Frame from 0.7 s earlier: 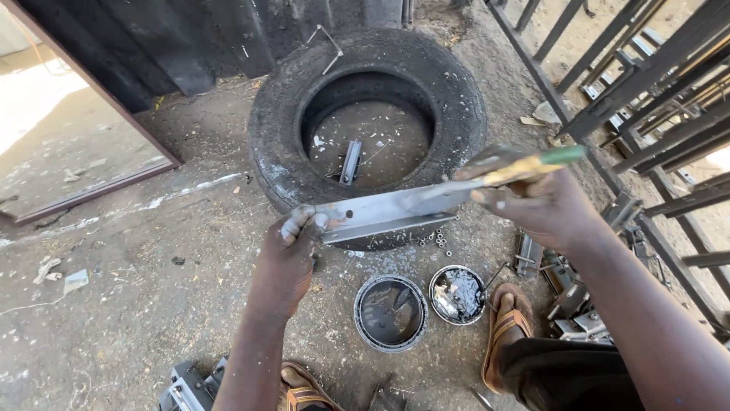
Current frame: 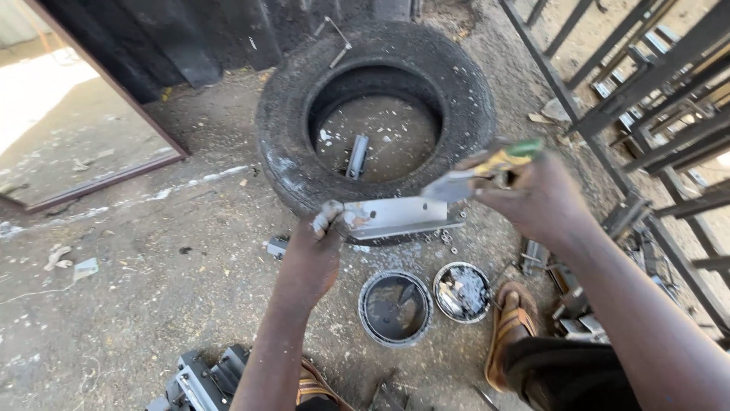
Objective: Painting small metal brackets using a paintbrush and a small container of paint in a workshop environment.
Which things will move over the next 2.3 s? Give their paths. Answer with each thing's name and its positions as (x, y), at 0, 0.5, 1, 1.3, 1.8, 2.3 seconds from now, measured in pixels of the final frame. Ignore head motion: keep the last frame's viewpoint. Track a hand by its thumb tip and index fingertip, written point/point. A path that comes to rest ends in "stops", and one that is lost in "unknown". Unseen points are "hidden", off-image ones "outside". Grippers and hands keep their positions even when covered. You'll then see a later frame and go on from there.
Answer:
paintbrush with yellow and green handle: (484, 171) (470, 175) (495, 151) (498, 161) (475, 173) (508, 153)
left hand: (339, 223)/(352, 219) (341, 222)/(352, 218) (365, 221)/(368, 217) (353, 225)/(361, 218) (362, 223)/(365, 210) (348, 224)/(337, 202)
right hand: (469, 179)/(464, 166) (465, 196)/(467, 175) (486, 170)/(477, 168) (494, 181)/(485, 172) (468, 189)/(457, 193) (499, 164)/(499, 176)

